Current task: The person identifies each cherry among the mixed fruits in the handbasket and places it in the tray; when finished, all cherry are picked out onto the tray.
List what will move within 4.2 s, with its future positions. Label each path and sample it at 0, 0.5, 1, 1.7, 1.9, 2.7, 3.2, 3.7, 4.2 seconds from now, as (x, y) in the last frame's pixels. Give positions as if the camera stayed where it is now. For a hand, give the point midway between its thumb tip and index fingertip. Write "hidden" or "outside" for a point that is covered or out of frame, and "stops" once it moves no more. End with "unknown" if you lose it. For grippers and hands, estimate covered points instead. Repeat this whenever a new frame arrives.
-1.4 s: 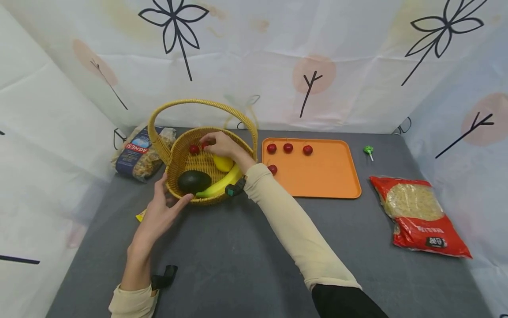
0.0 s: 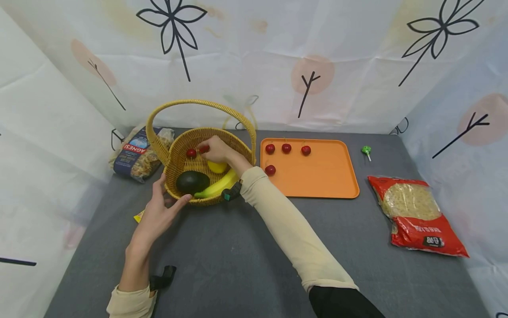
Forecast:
red cherry: (204, 148) (205, 146) (201, 142) (235, 162) (261, 165) (289, 166) stops
right hand: (197, 151) (199, 148) (196, 142) (228, 168) (255, 172) (284, 167) (283, 168) (281, 153) (229, 163)

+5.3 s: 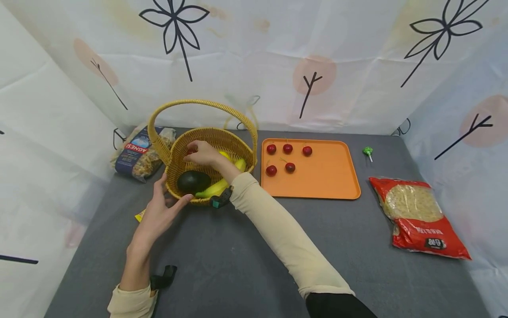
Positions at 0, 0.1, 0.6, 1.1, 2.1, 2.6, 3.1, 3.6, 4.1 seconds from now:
red cherry: (191, 153) (191, 153) (190, 153) (187, 145) (265, 164) (307, 159) (305, 167) stops
right hand: (183, 152) (183, 153) (183, 154) (180, 146) (262, 164) (304, 160) (302, 168) (306, 166) (302, 169)

